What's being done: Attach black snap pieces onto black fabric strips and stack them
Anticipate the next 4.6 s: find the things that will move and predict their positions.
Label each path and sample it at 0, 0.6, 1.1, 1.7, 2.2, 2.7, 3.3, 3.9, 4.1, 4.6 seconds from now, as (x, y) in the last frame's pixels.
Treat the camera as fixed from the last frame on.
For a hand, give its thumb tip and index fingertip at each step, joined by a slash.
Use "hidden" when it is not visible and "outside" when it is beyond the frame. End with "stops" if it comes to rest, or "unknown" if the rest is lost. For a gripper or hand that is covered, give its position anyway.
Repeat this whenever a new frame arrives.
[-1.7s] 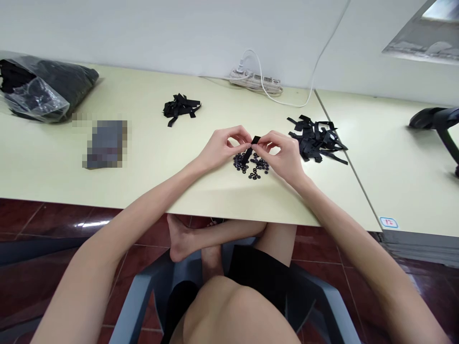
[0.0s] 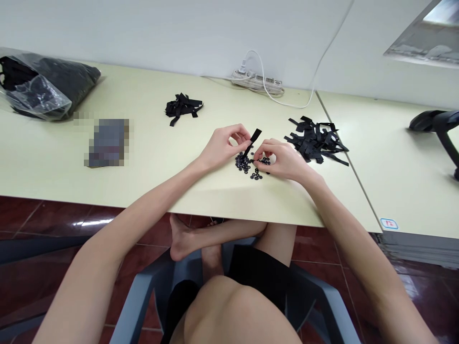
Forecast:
black fabric strip: (251, 142) (259, 141) (263, 153) (261, 151) (257, 140) (255, 141) (253, 140) (255, 143) stops
small black snap piece: (255, 161) (264, 143) hidden hidden hidden (259, 142) (258, 141) hidden hidden hidden
left hand: (254, 143)/(249, 144) (259, 142)/(254, 144) (256, 152)/(255, 157) (258, 146)/(255, 150) (262, 145)/(254, 147) (261, 143)/(252, 145) (260, 142)/(251, 144) (260, 145)/(252, 147) (260, 146)/(253, 147) (261, 150)/(253, 149)
right hand: (258, 163)/(257, 164) (263, 141)/(262, 146) (261, 148)/(261, 154) (259, 146)/(266, 149) (258, 150)/(263, 152) (260, 141)/(262, 144) (257, 142)/(261, 145) (252, 145)/(261, 148) (252, 145)/(259, 148) (252, 146)/(261, 152)

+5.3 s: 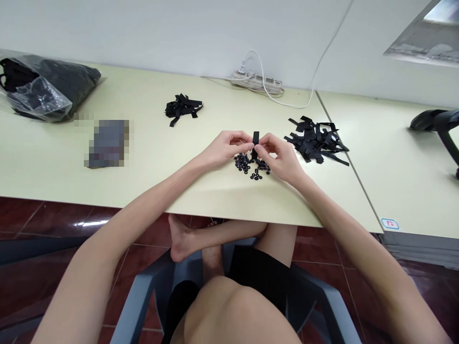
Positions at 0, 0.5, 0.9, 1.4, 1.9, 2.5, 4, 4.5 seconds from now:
black fabric strip: (255, 144) (255, 144) (255, 143) (256, 146) (256, 144) (255, 146) (260, 131) (250, 130)
left hand: (261, 148)/(253, 149) (262, 148)/(253, 149) (258, 145)/(252, 147) (256, 144)/(254, 146) (260, 146)/(255, 144) (259, 150)/(252, 149) (254, 134)/(249, 136) (248, 130)/(244, 133)
right hand: (253, 146)/(259, 151) (254, 146)/(261, 153) (259, 138)/(260, 146) (254, 146)/(257, 144) (256, 145)/(261, 146) (255, 143)/(259, 145) (263, 135)/(268, 137) (263, 136)/(265, 140)

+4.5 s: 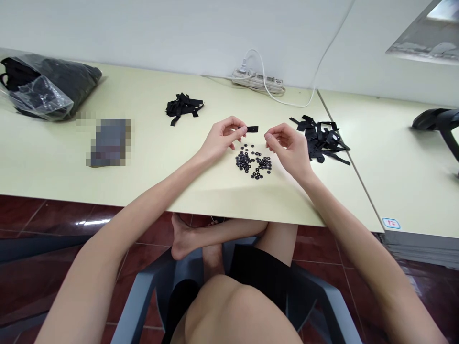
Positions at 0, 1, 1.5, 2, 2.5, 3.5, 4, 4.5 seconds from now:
black fabric strip: (251, 129) (206, 100) (195, 102) (195, 102) (193, 103) hidden hidden hidden
black fabric strip: hidden hidden hidden (290, 139) (291, 136) (265, 143) (261, 147) (252, 132)
left hand: (249, 129)/(245, 132) (211, 104)/(210, 99) (197, 101)/(184, 89) (201, 98)/(190, 87) (206, 98)/(196, 86) (248, 138)/(249, 133) (254, 149)/(251, 149) (246, 131)/(242, 133)
right hand: (263, 136)/(266, 140) (274, 138)/(270, 140) (283, 141)/(283, 135) (291, 140)/(283, 136) (293, 137)/(284, 135) (263, 142)/(261, 138) (256, 147)/(257, 145) (261, 140)/(262, 140)

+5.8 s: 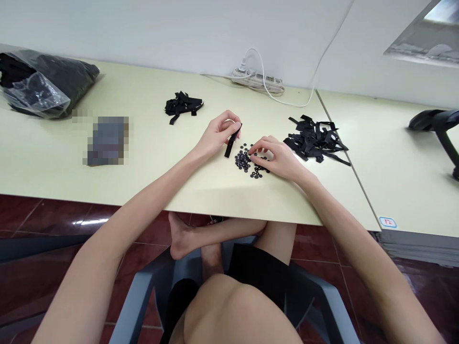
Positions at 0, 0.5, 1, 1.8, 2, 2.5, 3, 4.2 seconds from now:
black fabric strip: (232, 140) (236, 138) (239, 135) (242, 135) (245, 138) (247, 141) (247, 144) (246, 145)
small black snap piece: hidden (246, 160) (250, 156) (251, 150) (251, 150) (252, 148) (251, 149) hidden
left hand: (241, 124)/(237, 128) (243, 124)/(237, 128) (244, 133)/(239, 129) (246, 134)/(240, 132) (249, 136)/(242, 134) (251, 141)/(243, 136) (254, 145)/(246, 141) (250, 149)/(252, 148)
right hand: (251, 158)/(250, 158) (248, 162)/(247, 163) (251, 156)/(252, 158) (254, 151)/(253, 152) (254, 151)/(253, 152) (254, 149)/(256, 150) stops

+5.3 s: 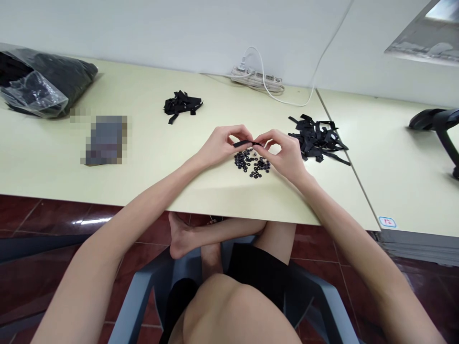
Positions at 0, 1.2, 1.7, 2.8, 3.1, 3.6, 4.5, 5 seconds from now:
small black snap piece: hidden hidden hidden hidden hidden hidden (249, 161) (256, 150)
right hand: (255, 147)/(256, 146) (256, 146)/(255, 153) (257, 146)/(257, 152) (258, 144)/(259, 150) (257, 145)/(258, 152) (257, 146)/(258, 154) (251, 162)/(250, 164) (254, 149)/(256, 151)

